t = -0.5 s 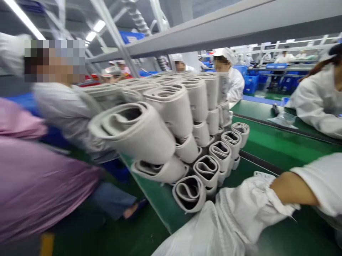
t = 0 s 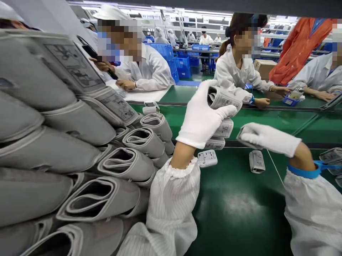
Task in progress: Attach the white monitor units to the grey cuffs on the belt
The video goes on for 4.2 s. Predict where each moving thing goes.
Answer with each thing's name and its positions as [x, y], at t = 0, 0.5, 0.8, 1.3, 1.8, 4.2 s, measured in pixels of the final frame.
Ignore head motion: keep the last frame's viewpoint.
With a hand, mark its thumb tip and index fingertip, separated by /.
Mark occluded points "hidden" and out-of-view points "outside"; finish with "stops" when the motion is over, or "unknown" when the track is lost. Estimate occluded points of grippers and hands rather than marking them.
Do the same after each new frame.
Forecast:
rolled grey cuff: [223, 98] [241, 122] [246, 119] [236, 114] [244, 118] [332, 90]
rolled grey cuff: [223, 128] [231, 141] [233, 139] [237, 134] [247, 136] [211, 144]
rolled grey cuff: [248, 139] [260, 124] [270, 111] [284, 125] [279, 153] [279, 153]
left hand: [230, 108]/[223, 85] [241, 131]/[251, 104] [259, 123]/[260, 94] [251, 121]/[240, 103] [247, 127]/[248, 93] [214, 180]/[211, 164]
right hand: [240, 137]/[244, 140] [256, 124]/[243, 99] [252, 114]/[258, 96] [276, 115]/[277, 121] [264, 133]/[264, 112] outside

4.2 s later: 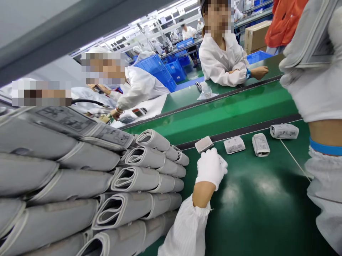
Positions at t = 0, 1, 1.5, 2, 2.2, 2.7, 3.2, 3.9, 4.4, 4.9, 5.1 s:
white monitor unit: hidden [212, 112] [227, 97] [215, 110] [214, 114] [218, 110] [216, 107] [220, 108] [228, 100] [236, 92] [229, 94]
rolled grey cuff: [316, 36] [244, 87] [253, 85] [220, 99] [220, 104] [232, 110] [234, 101] [235, 104] [240, 109] [251, 97] [243, 103]
left hand: [223, 171]/[217, 157] [218, 108]/[217, 104] [241, 94]/[231, 89] [219, 87]/[221, 87] [218, 91]/[224, 91] [212, 85]/[221, 99] [200, 80]/[228, 98] [212, 81]/[228, 102] unknown
right hand: [331, 13]/outside [237, 107]/[239, 64] [263, 61]/[252, 66] [220, 118]/[219, 82] [224, 118]/[216, 89] [222, 125]/[225, 85] [225, 123]/[230, 70] [234, 111]/[225, 78] [234, 108]/[223, 83] [249, 112]/[235, 74] [239, 117]/[229, 77]

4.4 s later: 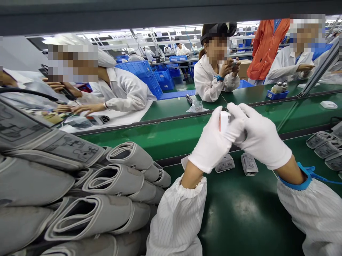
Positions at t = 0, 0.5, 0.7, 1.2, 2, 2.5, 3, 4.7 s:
white monitor unit: [229, 121] [244, 112] [236, 114] [230, 114] [223, 118] [219, 122] [210, 123] [158, 123]
rolled grey cuff: [239, 130] hidden [254, 123] [238, 137] [226, 138] [219, 136] [211, 134] [152, 133]
right hand: [232, 128]/[225, 105] [245, 133]/[238, 99] [237, 137]/[232, 101] [240, 127]/[235, 105] [228, 132]/[221, 114] [222, 134]/[218, 119] [216, 131]/[217, 122] unknown

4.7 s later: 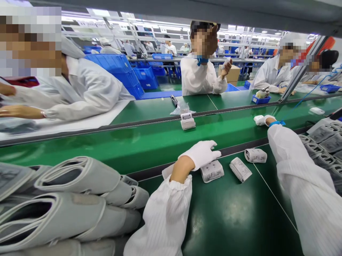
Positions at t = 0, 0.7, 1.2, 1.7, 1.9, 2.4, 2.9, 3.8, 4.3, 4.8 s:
white monitor unit: hidden [232, 117] hidden [116, 150] [168, 147] [186, 141] [193, 140] [183, 143] [189, 137] [194, 132]
rolled grey cuff: [168, 171] [168, 171] [168, 171] [196, 136] [213, 128] [227, 114] [221, 121] [211, 127] [207, 132] [214, 127]
left hand: [219, 153]/[218, 146] [213, 127]/[203, 122] [127, 111]/[132, 102] [149, 93]/[154, 108] [182, 95]/[185, 119] [190, 99]/[200, 116] [212, 118]/[195, 102] [182, 98]/[201, 135] unknown

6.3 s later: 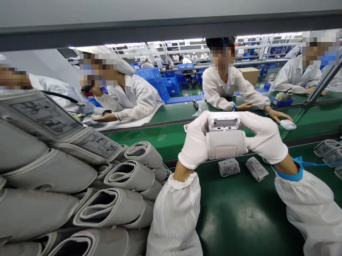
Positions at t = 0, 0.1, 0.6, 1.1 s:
left hand: [234, 127]/[223, 126] [230, 123]/[222, 127] [239, 141]/[232, 124] [225, 125]/[227, 116]

